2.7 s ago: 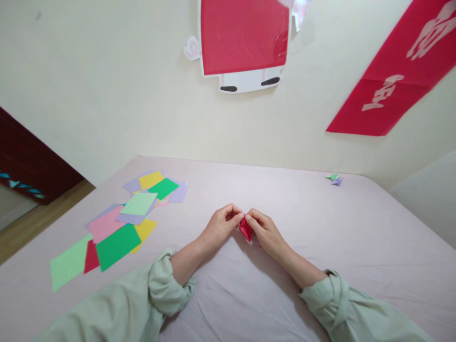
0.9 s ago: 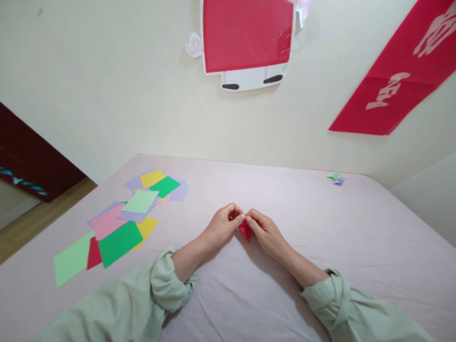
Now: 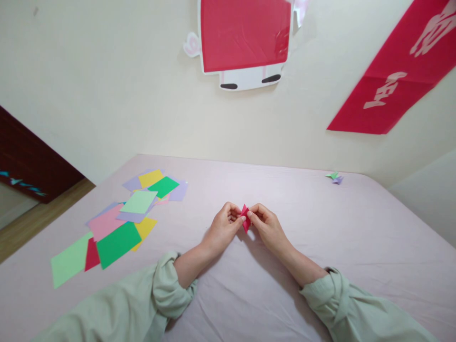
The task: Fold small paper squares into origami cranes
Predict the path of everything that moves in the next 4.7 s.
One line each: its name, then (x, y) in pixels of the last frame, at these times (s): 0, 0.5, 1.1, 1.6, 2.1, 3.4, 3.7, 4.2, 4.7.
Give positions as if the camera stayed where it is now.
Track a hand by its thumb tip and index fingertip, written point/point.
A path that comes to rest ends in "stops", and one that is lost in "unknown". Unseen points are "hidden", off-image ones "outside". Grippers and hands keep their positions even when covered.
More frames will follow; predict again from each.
red folded origami paper: (246, 219) (247, 220) (246, 227) (246, 228) (245, 228) (245, 229) (245, 226) (246, 224) (243, 219)
left hand: (245, 218)/(240, 214) (246, 218)/(244, 216) (245, 216)/(244, 218) (246, 216)/(243, 217) (243, 216)/(243, 218) (243, 213)/(241, 219) (241, 209)/(242, 216) (242, 216)/(242, 217) (240, 213)/(238, 215)

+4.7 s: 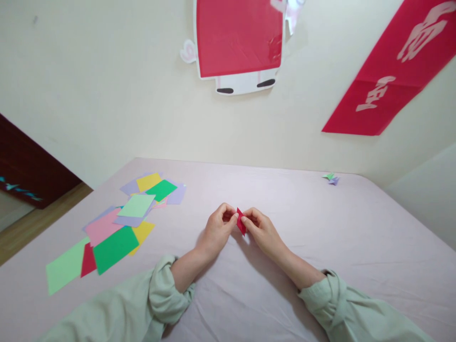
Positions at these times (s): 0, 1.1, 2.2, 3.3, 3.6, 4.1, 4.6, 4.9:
right hand: (242, 218)/(243, 221) (243, 218)/(246, 225) (237, 225)/(243, 232) (238, 222)/(243, 232) stops

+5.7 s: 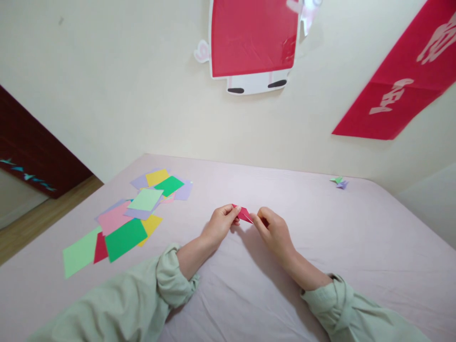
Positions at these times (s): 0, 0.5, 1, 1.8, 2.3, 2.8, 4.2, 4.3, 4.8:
red folded origami paper: (244, 215) (246, 215) (247, 215) (249, 217) stops
left hand: (242, 207)/(243, 216) (247, 213)/(249, 220) (246, 218)/(251, 221) (247, 217)/(249, 220) (246, 219)/(248, 222) (245, 220)/(250, 220) (246, 220)/(250, 220) (246, 219)/(250, 220) (245, 221)/(252, 213)
right hand: (252, 215)/(259, 227) (249, 220)/(246, 220) (251, 221)/(246, 219) (252, 216)/(251, 214) (253, 217)/(251, 213) (255, 219)/(249, 209) (255, 218)/(252, 212) stops

